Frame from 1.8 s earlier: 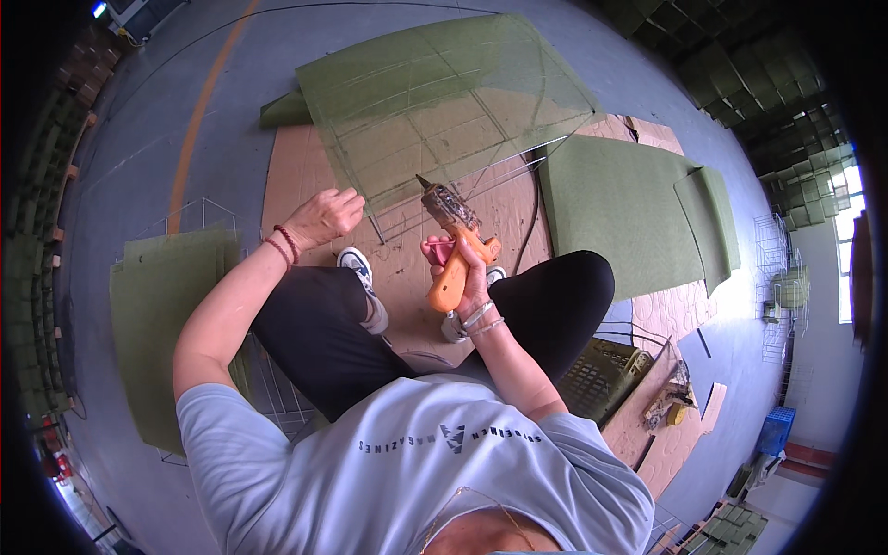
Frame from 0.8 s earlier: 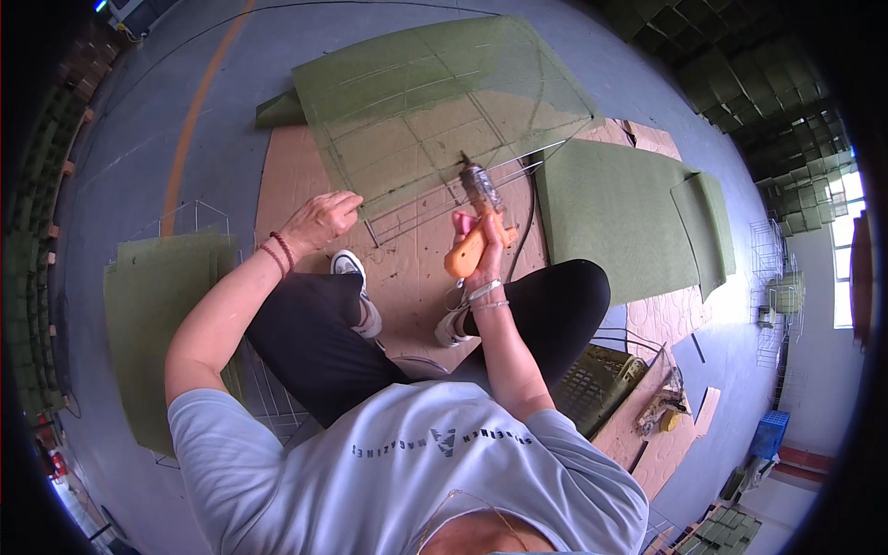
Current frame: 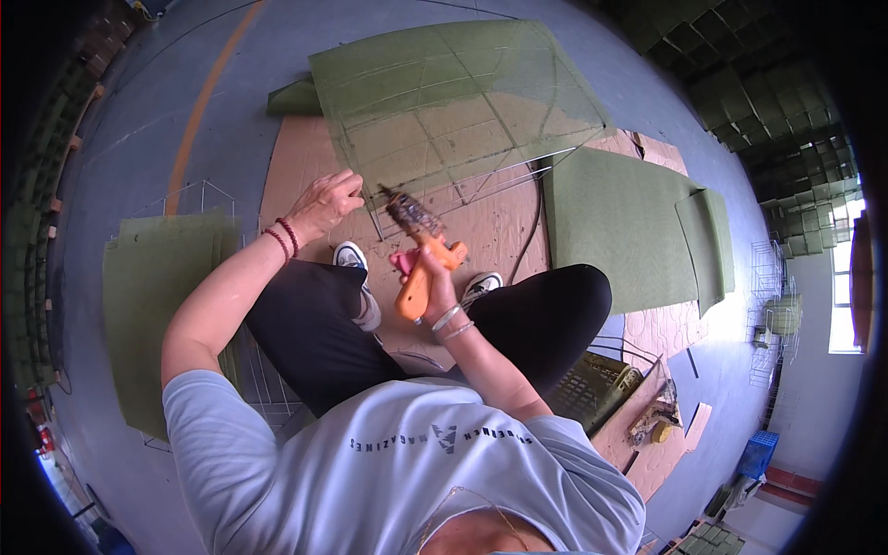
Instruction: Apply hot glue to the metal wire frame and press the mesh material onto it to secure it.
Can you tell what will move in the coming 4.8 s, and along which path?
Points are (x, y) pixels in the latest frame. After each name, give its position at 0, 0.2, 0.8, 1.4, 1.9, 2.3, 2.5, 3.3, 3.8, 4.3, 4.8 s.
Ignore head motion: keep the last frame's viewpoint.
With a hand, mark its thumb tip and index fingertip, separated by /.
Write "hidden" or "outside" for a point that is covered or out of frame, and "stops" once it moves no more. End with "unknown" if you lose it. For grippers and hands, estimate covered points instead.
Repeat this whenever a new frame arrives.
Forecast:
orange hot glue gun: (425, 246) (416, 250) (423, 255) (508, 212) (437, 240) (517, 203) (515, 203) (420, 251) (487, 235) (731, 299) (723, 443)
green mesh sheet: (451, 104) (448, 104) (451, 103) (455, 103) (458, 102) (457, 101) (454, 103) (450, 103) (455, 104) (479, 110) (461, 95)
left hand: (348, 206)/(354, 204) (350, 205)/(353, 204) (353, 175)/(348, 176) (354, 183)/(345, 185) (352, 182)/(345, 183) (354, 182)/(344, 184) (355, 182)/(346, 185) (350, 185)/(345, 188) (354, 174)/(345, 182) (378, 163)/(375, 130) (334, 133)/(320, 127)
right hand: (427, 246)/(415, 246) (418, 254)/(405, 252) (428, 260)/(414, 259) (506, 217)/(494, 211) (440, 239)/(427, 239) (516, 204)/(506, 196) (515, 207)/(504, 199) (421, 251)/(410, 253) (483, 244)/(469, 237) (717, 301)/(710, 281) (725, 443)/(722, 430)

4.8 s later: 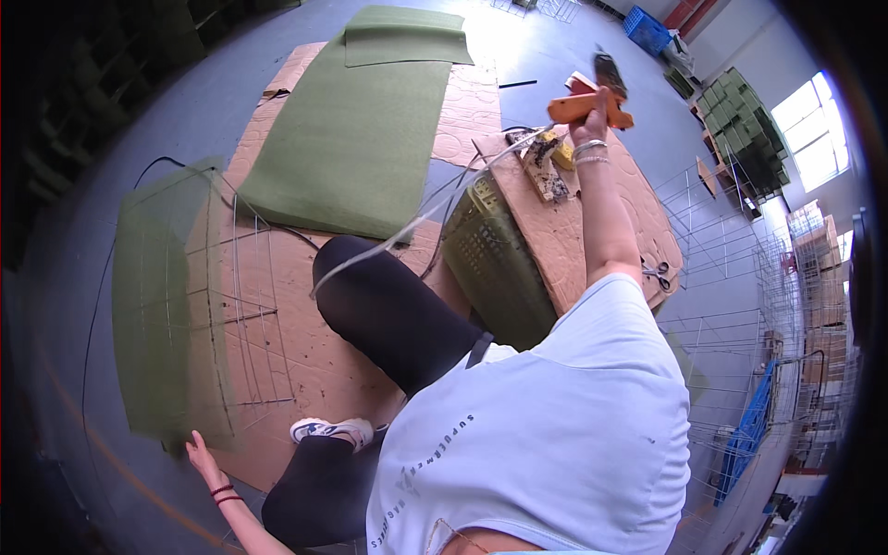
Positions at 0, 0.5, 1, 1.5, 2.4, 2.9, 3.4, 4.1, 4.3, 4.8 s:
orange hot glue gun: (599, 97) (594, 159) (557, 189) (527, 216) stops
green mesh sheet: (173, 302) (171, 304) (178, 309) (171, 319) (165, 333) (165, 340) (164, 329) (167, 317) stops
left hand: (193, 431)/(189, 435) (192, 433)/(189, 435) (186, 431)/(184, 438) (189, 406)/(169, 410) stops
right hand: (603, 89)/(587, 87) (595, 153)/(587, 153) (574, 191)/(578, 202) (241, 278)/(217, 236) (230, 389)/(197, 355) (253, 441)/(207, 417) (219, 390)/(186, 351) (199, 292)/(189, 251) (200, 282)/(193, 243) (195, 253)/(194, 215)

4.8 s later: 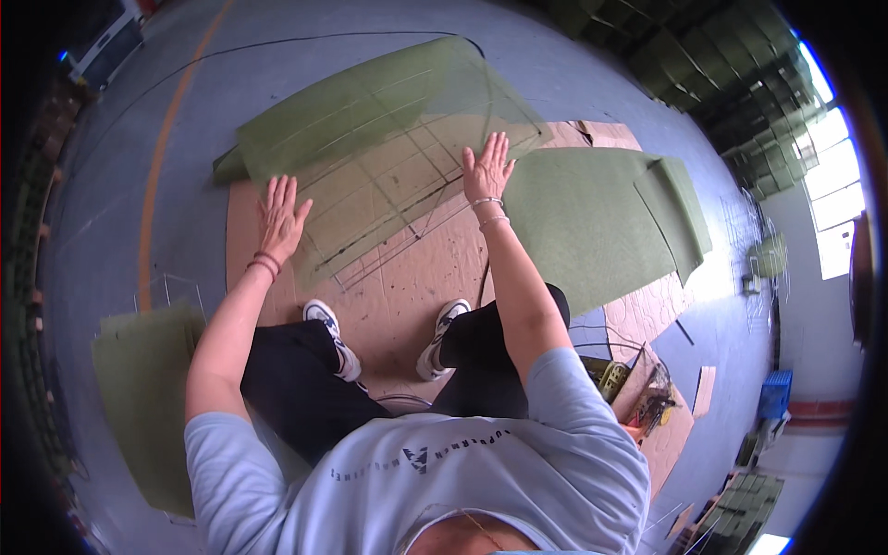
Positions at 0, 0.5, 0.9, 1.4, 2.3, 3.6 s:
green mesh sheet: (388, 150) (374, 150) (373, 153) (368, 152) (379, 138) (365, 160)
metal wire frame: (400, 176) (400, 176) (400, 176) (400, 176) (389, 168) (378, 180)
left hand: (308, 203)/(292, 180) (310, 204)/(291, 180) (312, 203)/(294, 180) (312, 201)/(291, 178) (312, 203)/(295, 181) (322, 257)/(309, 272)
right hand: (461, 152)/(491, 135) (438, 162)/(471, 146) (406, 181)/(440, 157) (321, 233)/(345, 190) (416, 230)/(426, 223) (524, 180)/(523, 185)

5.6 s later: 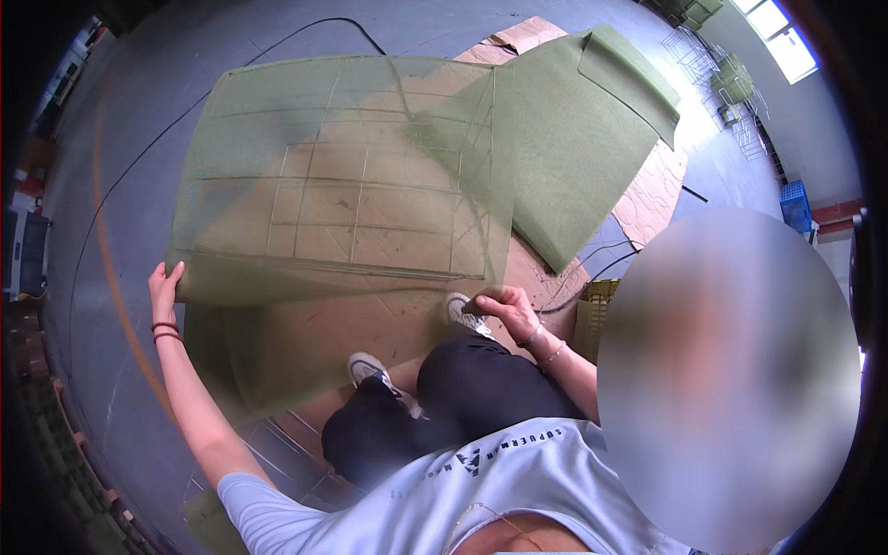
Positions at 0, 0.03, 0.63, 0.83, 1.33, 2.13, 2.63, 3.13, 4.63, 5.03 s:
green mesh sheet: (347, 187) (344, 188) (307, 211) (322, 197) (326, 232) (309, 245) (302, 243) (312, 244) (313, 270) (326, 268)
metal wire frame: (354, 180) (351, 181) (318, 200) (331, 191) (342, 239) (325, 254) (323, 248) (328, 245) (327, 279) (337, 277)
left hand: (176, 263)/(175, 260) (175, 264)/(174, 261) (182, 261)/(182, 258) (185, 257)/(182, 245) (122, 264)/(126, 257) (139, 300)/(144, 302) (137, 266)/(144, 270) (165, 264)/(170, 267) (235, 413)/(230, 405) (238, 412)/(232, 405)
right hand: (474, 302)/(466, 302) (473, 301)/(466, 301) (473, 294)/(476, 288) (476, 284)/(474, 284) (513, 138)/(507, 140) (478, 136)/(475, 147) (439, 90)/(447, 103) (425, 102)/(434, 109) (498, 213)/(499, 209) (508, 223)/(505, 220)

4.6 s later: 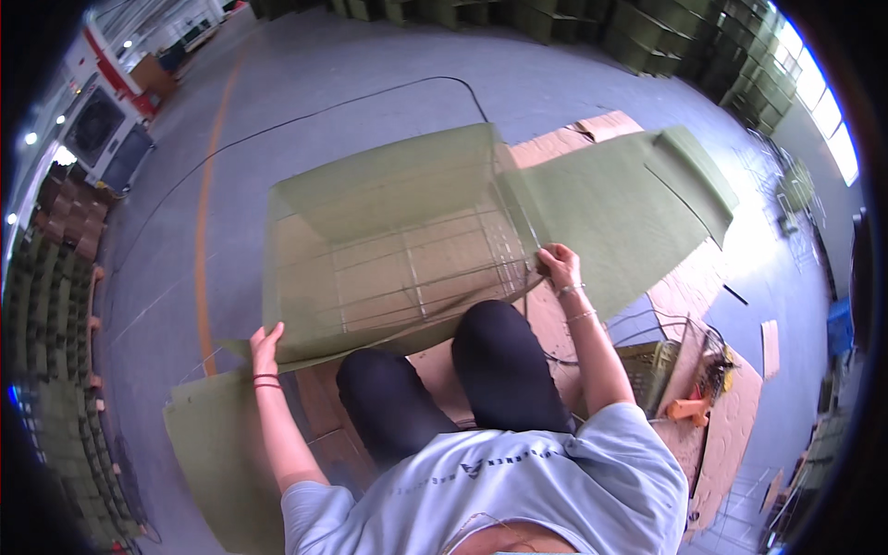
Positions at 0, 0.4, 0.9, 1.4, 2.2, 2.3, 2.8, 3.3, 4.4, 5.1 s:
green mesh sheet: (395, 243) (405, 244) (397, 249) (385, 247) (402, 242) (402, 242) (400, 232) (446, 201) (467, 190) (448, 191)
metal wire frame: (402, 253) (410, 254) (402, 257) (393, 255) (405, 245) (405, 246) (402, 236) (446, 222) (464, 206) (447, 212)
left hand: (281, 325)/(279, 319) (284, 322)/(282, 318) (280, 329)/(277, 322) (289, 325)/(287, 320) (287, 322)/(285, 321) (288, 324)/(285, 324) (289, 320)/(284, 313) (423, 256)/(423, 244) (463, 273)/(460, 264) (430, 286)/(424, 280)
right hand: (541, 252)/(544, 251) (547, 262)/(546, 260) (540, 264)/(536, 265) (545, 269)/(544, 266) (540, 266)/(546, 274) (539, 269)/(546, 276) (538, 271)/(540, 272) (510, 269)/(514, 267) (504, 263)/(509, 259) (503, 267)/(511, 258)

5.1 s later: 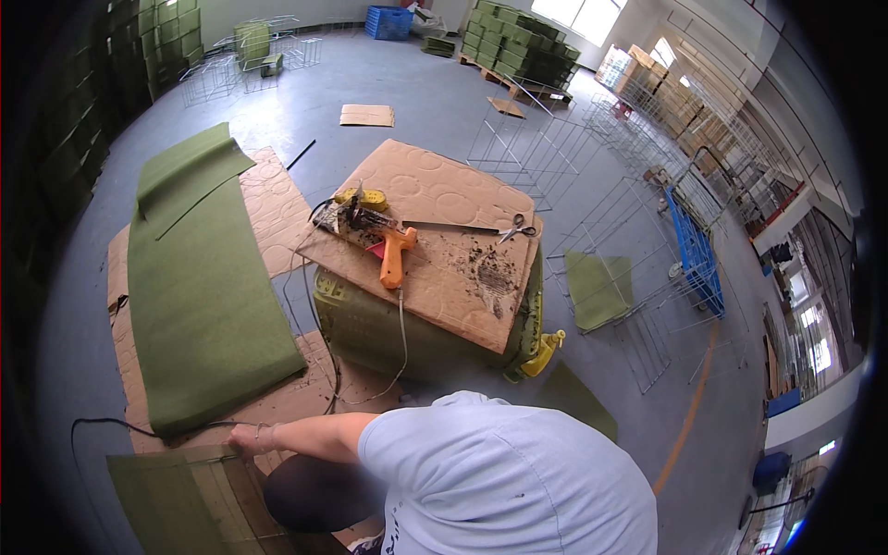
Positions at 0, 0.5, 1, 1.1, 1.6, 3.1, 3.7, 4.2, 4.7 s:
green mesh sheet: (180, 502) (220, 541) outside (240, 554) outside outside outside outside outside
metal wire frame: (201, 505) (236, 538) (244, 552) (243, 551) (229, 554) outside outside outside outside
left hand: (279, 519)/(274, 522) outside outside outside outside unknown
right hand: (246, 463)/(236, 452) (245, 433)/(245, 433) (255, 442)/(249, 434) (255, 439)/(251, 432) (234, 437)/(234, 433) (140, 442)/(142, 442) (148, 430)/(153, 430) (135, 440)/(138, 432) (135, 448)/(131, 437)

